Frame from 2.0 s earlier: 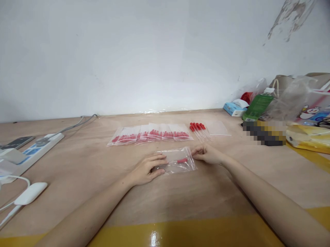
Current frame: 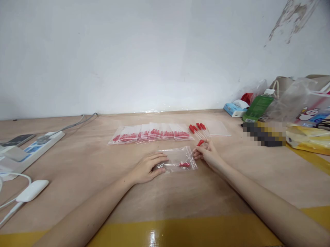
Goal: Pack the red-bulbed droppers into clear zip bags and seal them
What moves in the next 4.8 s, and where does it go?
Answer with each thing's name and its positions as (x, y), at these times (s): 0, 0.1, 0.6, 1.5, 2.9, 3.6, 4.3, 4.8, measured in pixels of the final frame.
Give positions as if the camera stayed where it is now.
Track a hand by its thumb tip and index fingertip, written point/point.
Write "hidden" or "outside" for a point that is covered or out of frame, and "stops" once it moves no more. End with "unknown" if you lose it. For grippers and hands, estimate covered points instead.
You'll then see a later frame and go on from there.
red-bulbed dropper: (197, 148) (198, 147) (188, 155) hidden hidden hidden hidden hidden
red-bulbed dropper: hidden hidden hidden (196, 131) (194, 150) hidden hidden hidden
right hand: (194, 146)/(203, 142) (195, 146)/(204, 142) (189, 156)/(194, 154) (193, 133)/(194, 131) (195, 149)/(197, 148) (197, 143)/(197, 143) (198, 133)/(202, 133) (201, 133)/(207, 124)

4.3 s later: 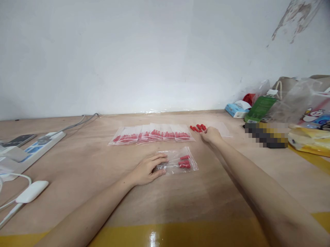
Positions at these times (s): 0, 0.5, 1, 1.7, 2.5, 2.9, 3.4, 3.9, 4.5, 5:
red-bulbed dropper: (206, 132) (206, 130) (203, 143) (182, 158) (177, 156) (175, 156) (174, 155) (174, 154) (173, 155) hidden
red-bulbed dropper: hidden hidden hidden hidden hidden (204, 131) (203, 131) (202, 142) (189, 149) (177, 156)
left hand: (165, 171)/(170, 161) (165, 172)/(170, 160) (165, 171)/(170, 160) (165, 171)/(169, 154) (165, 171)/(170, 157) (165, 171)/(170, 160) (165, 171)/(170, 159) (165, 171)/(170, 159) (165, 171)/(170, 158) (165, 171)/(169, 156)
right hand: (199, 134)/(203, 134) (202, 134)/(208, 125) (195, 145)/(207, 135) (187, 155)/(192, 154) (186, 156)/(183, 157) (200, 136)/(200, 136) (200, 139)/(206, 125) (197, 142)/(205, 139) (190, 148)/(196, 146) (186, 154)/(185, 155)

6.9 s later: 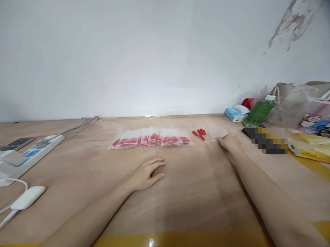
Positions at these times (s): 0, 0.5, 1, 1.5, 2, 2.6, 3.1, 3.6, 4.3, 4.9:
clear zip bag: (218, 134) (172, 171) (174, 169) (171, 162) (171, 162) (172, 163) (173, 161) (171, 161) (172, 163) (173, 163)
red-bulbed dropper: hidden hidden (203, 139) (201, 144) (197, 148) (198, 148) (189, 151) (182, 155) (183, 159) (174, 163)
right hand: (217, 139)/(220, 141) (183, 168)/(185, 169) (204, 142)/(205, 143) (198, 141)/(204, 131) (192, 146)/(202, 137) (193, 147)/(202, 137) (191, 146)/(195, 146) (186, 154)/(187, 154) (180, 159)/(182, 156) (182, 162)/(178, 162)

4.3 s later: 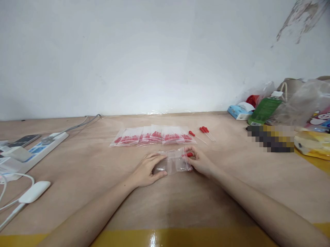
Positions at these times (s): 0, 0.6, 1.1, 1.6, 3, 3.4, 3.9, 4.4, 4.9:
red-bulbed dropper: (185, 156) (175, 161) (173, 164) (174, 164) (174, 164) hidden hidden hidden hidden
red-bulbed dropper: (195, 137) (195, 137) (195, 137) (195, 136) (176, 159) hidden hidden hidden hidden
red-bulbed dropper: hidden hidden hidden hidden hidden hidden (201, 133) (203, 145) (188, 152)
right hand: (182, 157)/(184, 154) (183, 159)/(179, 160) (190, 154)/(192, 156) (198, 139)/(198, 135) (184, 156)/(184, 158) (203, 138)/(203, 138) (200, 135)/(203, 129) (199, 145)/(207, 134) (192, 148)/(192, 146)

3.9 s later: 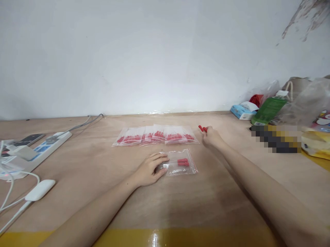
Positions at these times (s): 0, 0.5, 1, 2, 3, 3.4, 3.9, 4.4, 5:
red-bulbed dropper: (203, 132) (205, 145) (190, 152) hidden hidden hidden hidden hidden hidden
red-bulbed dropper: hidden (209, 133) (209, 133) (210, 133) (207, 144) (189, 152) (178, 158) hidden hidden
red-bulbed dropper: hidden (211, 133) (211, 133) (211, 133) (211, 133) (211, 133) (211, 133) (211, 133) (207, 140)
left hand: (166, 169)/(172, 160) (166, 169)/(172, 160) (166, 169)/(170, 154) (167, 168)/(170, 156) (166, 169)/(167, 164) (166, 169)/(169, 157) (166, 168)/(170, 156) (167, 169)/(170, 161) (166, 169)/(168, 162)
right hand: (203, 135)/(206, 129) (201, 145)/(210, 134) (195, 148)/(195, 146) (211, 136)/(210, 133) (202, 144)/(212, 136) (192, 150)/(193, 149) (185, 154)/(185, 156) (209, 134)/(212, 131) (203, 139)/(211, 131)

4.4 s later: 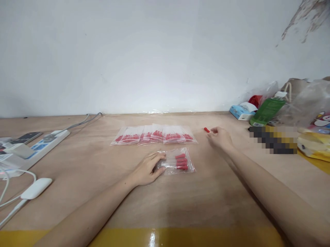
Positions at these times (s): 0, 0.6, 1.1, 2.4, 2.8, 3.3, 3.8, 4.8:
red-bulbed dropper: (210, 133) (205, 140) (188, 151) hidden hidden hidden hidden hidden
left hand: (165, 168)/(168, 161) (164, 168)/(166, 162) (164, 168)/(166, 162) (160, 160)/(161, 156) (174, 183)/(173, 171) (165, 169)/(165, 172) (164, 172)/(169, 167) (161, 168)/(166, 167)
right hand: (208, 134)/(210, 131) (202, 139)/(210, 131) (192, 146)/(194, 148) (186, 164)/(185, 160) (182, 172)/(186, 170) (181, 173)/(182, 166) (187, 167)/(184, 167) (187, 165)/(183, 166)

